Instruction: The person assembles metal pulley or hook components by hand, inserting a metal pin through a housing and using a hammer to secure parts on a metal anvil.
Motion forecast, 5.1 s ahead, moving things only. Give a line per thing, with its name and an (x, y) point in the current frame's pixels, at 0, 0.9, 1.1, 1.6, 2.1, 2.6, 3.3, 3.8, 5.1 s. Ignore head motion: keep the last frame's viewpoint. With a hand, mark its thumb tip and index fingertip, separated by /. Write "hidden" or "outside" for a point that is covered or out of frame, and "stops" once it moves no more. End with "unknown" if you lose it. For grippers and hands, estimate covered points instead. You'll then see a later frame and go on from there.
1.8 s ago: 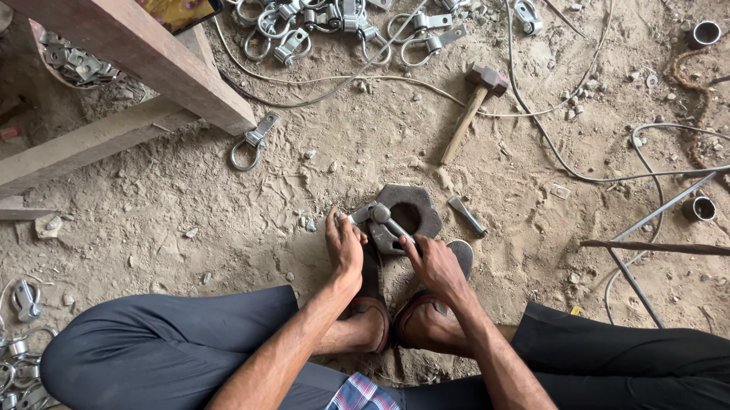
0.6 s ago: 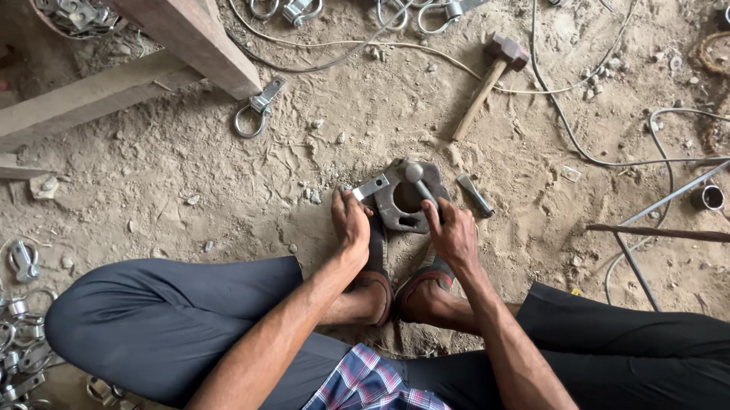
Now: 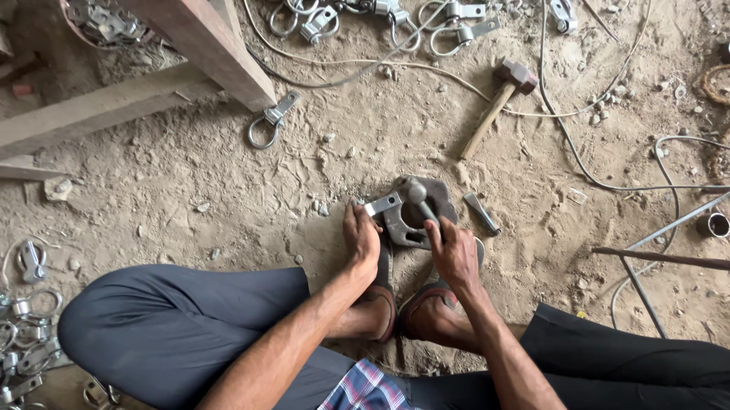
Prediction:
small metal-handled hammer: (424, 207) (422, 208) (430, 203) (410, 216) stops
right hand: (428, 225)/(435, 239) (428, 224)/(432, 236) (437, 219)/(438, 239) (416, 231)/(428, 244) stops

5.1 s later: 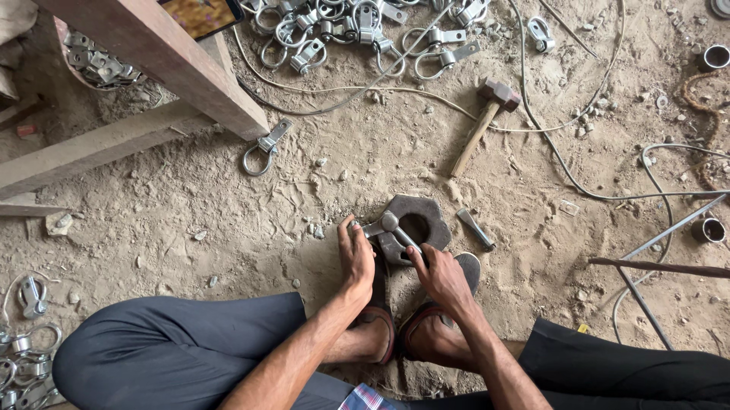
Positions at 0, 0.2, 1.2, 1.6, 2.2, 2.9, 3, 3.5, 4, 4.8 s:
small metal-handled hammer: (400, 235) (401, 236) (402, 235) (419, 224) (415, 231) (409, 228) (409, 230) (402, 236) stops
left hand: (353, 227)/(355, 217) (353, 227)/(355, 218) (341, 227)/(347, 225) (343, 227)/(331, 232) (347, 228)/(336, 228) (344, 231)/(334, 235) (345, 231)/(338, 232) (346, 230)/(348, 231) (344, 231)/(341, 233) (346, 230)/(340, 234)
right hand: (409, 249)/(419, 262) (410, 248)/(419, 262) (410, 250)/(421, 250) (427, 240)/(433, 256) (420, 247)/(428, 257) (418, 245)/(426, 259) (417, 247)/(422, 257) (410, 253)/(420, 259) stops

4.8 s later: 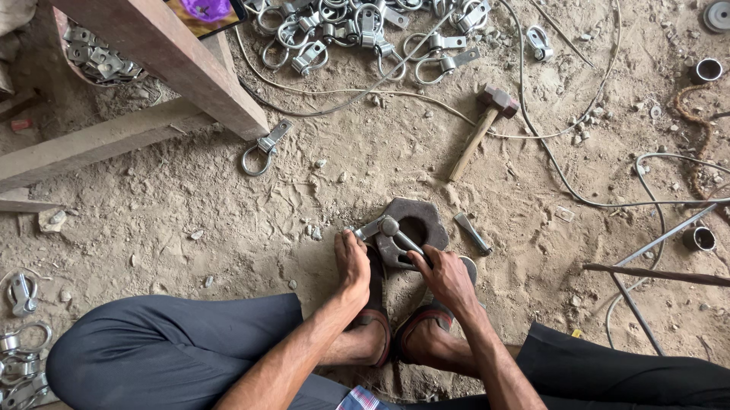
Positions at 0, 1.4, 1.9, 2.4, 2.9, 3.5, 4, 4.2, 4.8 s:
small metal-handled hammer: (403, 238) (402, 238) (402, 238) (402, 239) (402, 239) (403, 240) (412, 234) stops
left hand: (346, 232)/(339, 236) (345, 230)/(355, 233) (345, 230)/(350, 230) (345, 231)/(350, 230) (346, 231)/(341, 230) (347, 231)/(344, 232) (346, 229)/(358, 239) stops
right hand: (412, 255)/(419, 260) (411, 254)/(420, 262) (411, 254)/(420, 264) (411, 255)/(424, 268) (412, 256)/(424, 267) (411, 256)/(424, 267) (419, 253)/(433, 265) (420, 250)/(433, 263) (424, 251)/(429, 256)

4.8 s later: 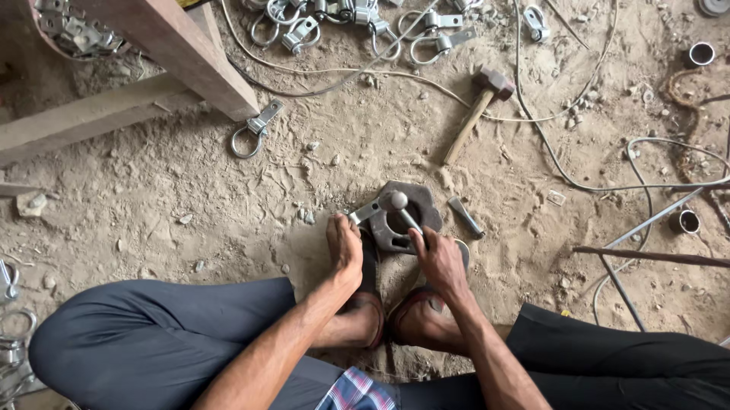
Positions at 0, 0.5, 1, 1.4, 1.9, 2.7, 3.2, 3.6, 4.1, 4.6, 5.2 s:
small metal-handled hammer: (407, 216) (400, 215) (402, 215) (405, 216) (410, 209) (412, 208) (401, 212) (398, 214) (397, 214) (388, 216) (389, 215)
left hand: (339, 212)/(350, 221) (335, 219)/(339, 218) (342, 220)/(354, 226) (346, 221)/(352, 229) (344, 216)/(351, 224) (345, 211)/(351, 220) (337, 209)/(350, 222) (340, 207)/(350, 220) (340, 215)/(349, 224) (338, 212)/(336, 210) (321, 215)/(337, 224)
right hand: (414, 232)/(418, 238) (408, 232)/(418, 248) (407, 232)/(419, 247) (409, 231)/(419, 247) (415, 226)/(424, 240) (415, 222)/(423, 236) (409, 227)/(414, 241) (403, 229)/(415, 237) (403, 232)/(413, 243) (395, 233)/(409, 244) (396, 233)/(406, 244)

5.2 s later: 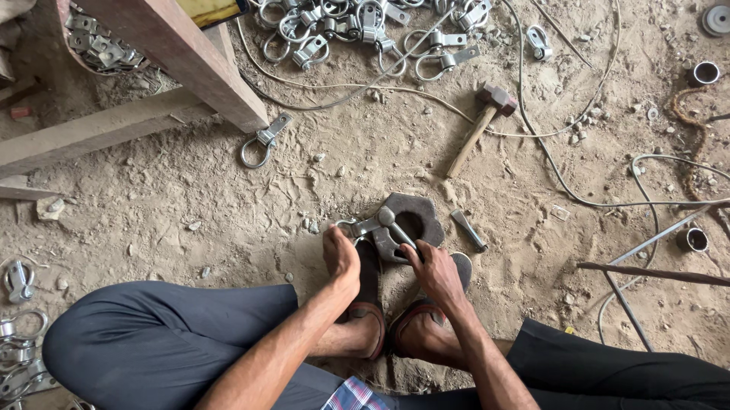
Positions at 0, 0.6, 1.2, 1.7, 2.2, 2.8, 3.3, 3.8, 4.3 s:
small metal-handled hammer: (397, 230) (406, 221) (422, 217) (405, 225) (398, 231) stops
silver metal bracket with ring: (358, 229) (372, 216) (402, 242) (392, 233) (388, 233) (377, 234) (368, 234) (363, 234) (363, 227)
left hand: (330, 228)/(346, 238) (360, 209)/(367, 235) (416, 258)/(403, 261) (390, 266)/(386, 259) (377, 260)/(370, 249) (378, 246)/(370, 241) (353, 231)/(353, 236) (341, 226)/(354, 237) (341, 222)/(352, 229)
right hand: (403, 248)/(413, 260) (416, 237)/(422, 256) (429, 233)/(428, 254) (414, 240)/(420, 263) (408, 248)/(416, 262) (404, 251)/(416, 263) (403, 249)/(411, 259) (404, 248)/(417, 265) (406, 251)/(419, 267)

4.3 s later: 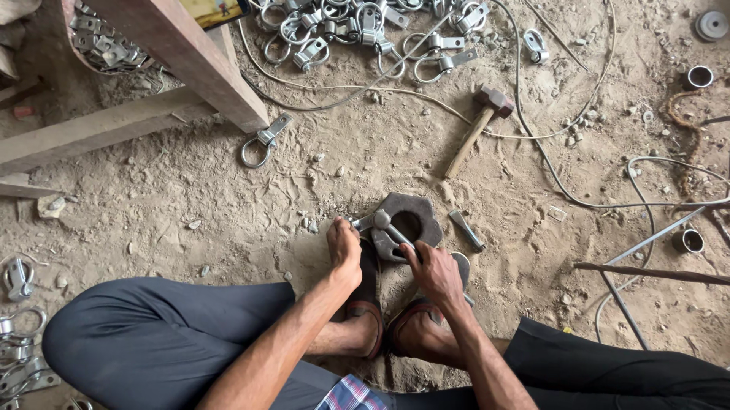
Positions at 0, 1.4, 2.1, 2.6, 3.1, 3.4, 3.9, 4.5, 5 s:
small metal-handled hammer: (395, 232) (407, 229) (406, 226) (417, 224) (416, 229) (422, 225) (426, 225) (416, 228) (407, 228)
silver metal bracket with ring: (360, 224) (360, 221) (365, 222) (364, 225) (371, 227) (372, 229) (373, 223) (375, 229) (363, 231)
left hand: (338, 220)/(350, 226) (342, 218)/(355, 223) (343, 220)/(358, 230) (341, 223)/(352, 232) (347, 226)/(359, 235) (347, 224)/(362, 235) (344, 217)/(353, 231) stops
right hand: (403, 248)/(416, 264) (411, 238)/(425, 253) (415, 240)/(423, 257) (422, 238)/(432, 256) (422, 240)/(430, 257) (428, 237)/(431, 257) (428, 238)/(437, 255) (422, 243)/(427, 258) (415, 241)/(424, 261)

